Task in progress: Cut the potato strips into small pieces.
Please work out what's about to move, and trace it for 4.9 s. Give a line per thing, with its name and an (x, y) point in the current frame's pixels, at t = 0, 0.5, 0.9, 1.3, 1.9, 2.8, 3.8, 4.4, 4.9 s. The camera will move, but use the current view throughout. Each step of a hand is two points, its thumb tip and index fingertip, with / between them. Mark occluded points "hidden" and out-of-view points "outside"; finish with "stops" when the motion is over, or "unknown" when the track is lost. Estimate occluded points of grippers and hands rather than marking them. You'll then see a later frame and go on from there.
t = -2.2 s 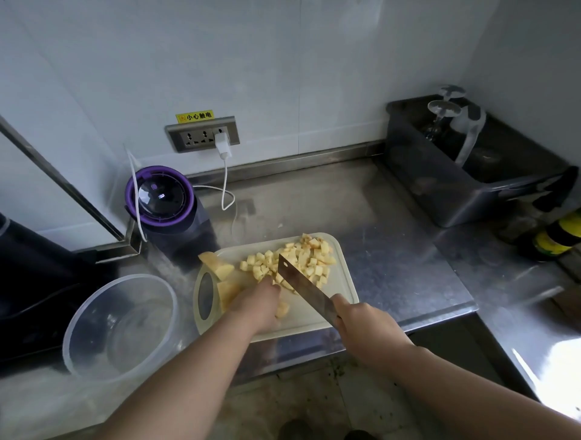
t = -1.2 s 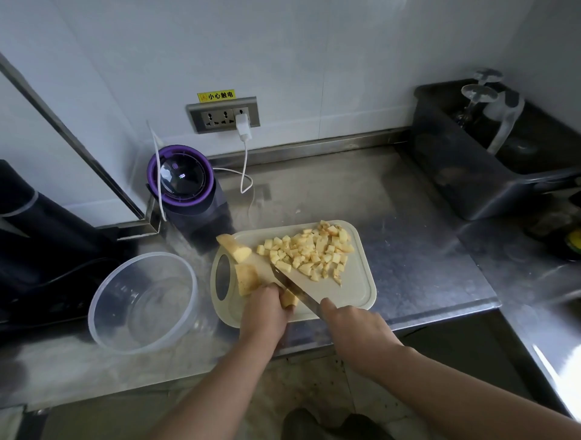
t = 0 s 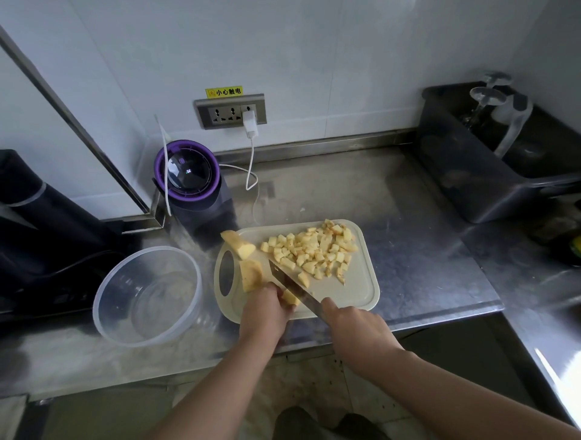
kitchen cleaver with black handle: (301, 293) (300, 296) (327, 268) (304, 280) (311, 273) (305, 258) (314, 283) (304, 279) (310, 276)
bunch of potato strips: (288, 298) (287, 298) (301, 274) hidden hidden hidden hidden hidden hidden
thick potato slice: (251, 274) (251, 274) (251, 274) (251, 274) (251, 274) (251, 276) (288, 296) (293, 288) (295, 295)
left hand: (295, 298)/(283, 293) (291, 299)/(283, 294) (305, 275)/(296, 263) (253, 266)/(254, 261) (246, 272)/(242, 274) (250, 307)/(247, 291) (282, 293)/(277, 292) (297, 289)/(284, 279) (290, 303)/(278, 280)
right hand: (334, 325)/(320, 302) (324, 332)/(314, 306) (356, 295)/(347, 275) (328, 301)/(323, 287) (340, 286)/(329, 273) (327, 268)/(322, 261) (335, 299)/(332, 284) (337, 308)/(323, 287) (343, 306)/(329, 282)

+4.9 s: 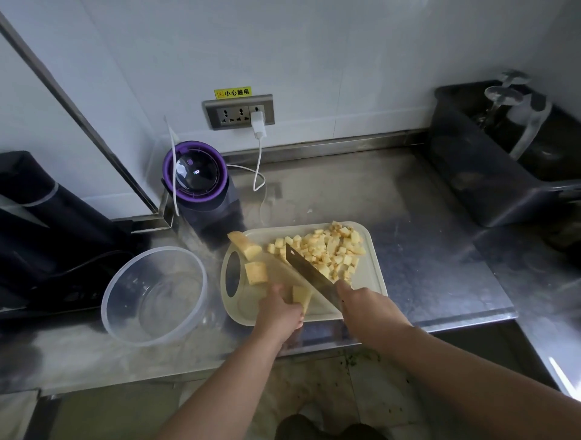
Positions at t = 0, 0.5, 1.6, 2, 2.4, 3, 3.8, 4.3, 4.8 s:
kitchen cleaver with black handle: (317, 279) (301, 285) (309, 289) (303, 286) (306, 279) (301, 290) (298, 290) (299, 288) (295, 291)
left hand: (296, 306)/(285, 282) (302, 309)/(295, 291) (296, 292)/(292, 291) (296, 292)/(292, 292) (292, 289)/(289, 290) (291, 295)/(292, 293) stops
right hand: (350, 311)/(336, 285) (338, 317)/(321, 292) (347, 316)/(327, 290) (341, 316)/(322, 292) (343, 312)/(326, 291) (335, 320)/(319, 295) (334, 323)/(318, 296) (330, 323)/(315, 296) (317, 328)/(308, 300)

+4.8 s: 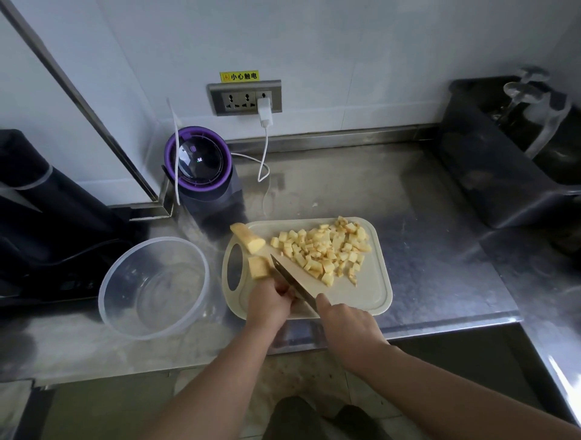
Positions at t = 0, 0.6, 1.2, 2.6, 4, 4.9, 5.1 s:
kitchen cleaver with black handle: (299, 287) (306, 272) (328, 306) (373, 249) (321, 287) stops
thick potato slice: (294, 293) (306, 284) (313, 278) (311, 286) (291, 289) (297, 283) (296, 282)
left hand: (292, 290)/(294, 288) (290, 292)/(293, 289) (299, 289)/(315, 295) (307, 287)/(318, 266) (294, 299)/(288, 277) (301, 287)/(289, 268) (296, 285)/(289, 271)
right hand: (321, 325)/(312, 297) (357, 298)/(332, 273) (349, 325)/(328, 297) (392, 262)/(383, 246) (347, 315)/(338, 296) stops

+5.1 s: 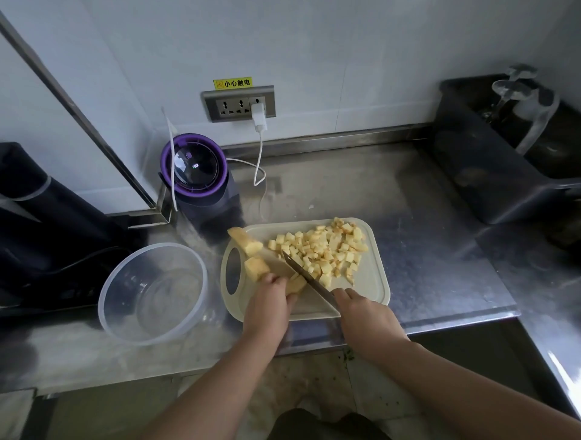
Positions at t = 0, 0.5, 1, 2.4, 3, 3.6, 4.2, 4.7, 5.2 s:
kitchen cleaver with black handle: (316, 285) (312, 280) (307, 286) (300, 293) (329, 270) (320, 283) (322, 275) (315, 276) (316, 277)
left hand: (295, 287)/(287, 273) (299, 286)/(288, 270) (296, 285)/(287, 278) (289, 291)/(284, 284) (300, 280)/(293, 271) (268, 272)/(253, 246) (257, 292)/(255, 272) (248, 302)/(253, 279) (254, 286)/(253, 268)
right hand: (347, 316)/(334, 295) (346, 314)/(332, 290) (337, 320)/(324, 293) (323, 331)/(315, 304) (359, 294)/(351, 280) (348, 307)/(336, 286) (348, 289)/(339, 276) (338, 287)/(331, 275) (339, 291)/(330, 274)

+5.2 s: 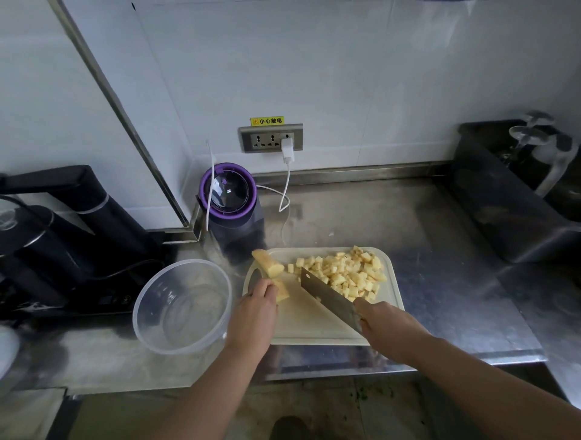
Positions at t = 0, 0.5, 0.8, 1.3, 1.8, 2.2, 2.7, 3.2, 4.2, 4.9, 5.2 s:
kitchen cleaver with black handle: (334, 302) (332, 298) (331, 298) (336, 305) (354, 289) (369, 273) (368, 291) (378, 290) (335, 307) (341, 301) (343, 304)
thick potato slice: (279, 290) (279, 290) (279, 294) (298, 312) (303, 313) (308, 315) (308, 315) (308, 315) (314, 306) (316, 312) (320, 311)
left hand: (274, 306)/(274, 289) (272, 309)/(271, 295) (278, 294)/(274, 285) (294, 314)/(294, 323) (333, 283)/(330, 277) (318, 268)/(322, 262) (332, 272)/(354, 276) (326, 267)/(343, 270) (313, 312)/(301, 293) (311, 322)/(308, 285) (320, 321)/(309, 292)
right hand: (357, 318)/(348, 301) (354, 312)/(346, 298) (353, 312)/(344, 297) (361, 320)/(352, 303) (373, 306)/(365, 291) (392, 290)/(380, 269) (413, 318)/(388, 292) (432, 333)/(409, 304) (364, 329)/(353, 315) (374, 319)/(356, 301) (376, 326)/(358, 303)

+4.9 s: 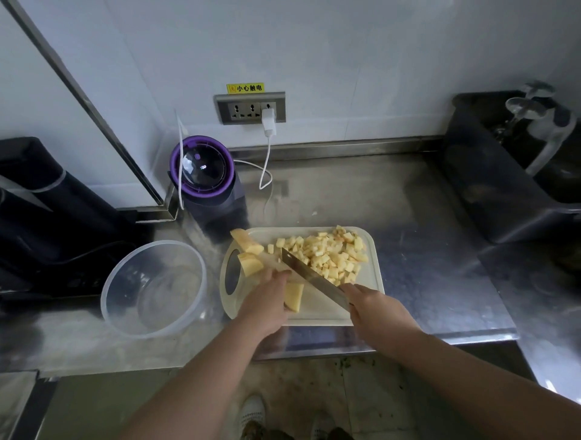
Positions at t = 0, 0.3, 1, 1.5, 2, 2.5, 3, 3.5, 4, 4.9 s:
kitchen cleaver with black handle: (320, 283) (322, 286) (311, 283) (303, 288) (299, 286) (299, 287) (298, 292) (293, 290) stops
left hand: (290, 303)/(289, 266) (299, 302)/(289, 273) (299, 292)/(289, 284) (286, 287)/(288, 287) (288, 286)/(287, 289) (283, 288)/(284, 287) (284, 290)/(283, 290) (285, 291)/(285, 290) (279, 292)/(278, 289) (278, 292)/(281, 292)
right hand: (353, 301)/(336, 283) (354, 308)/(338, 285) (347, 313)/(329, 288) (340, 319)/(321, 291) (331, 319)/(318, 297) (334, 315)/(317, 292) (328, 323)/(314, 296) (319, 323)/(309, 297) (321, 318)/(309, 295) (319, 315)/(306, 294)

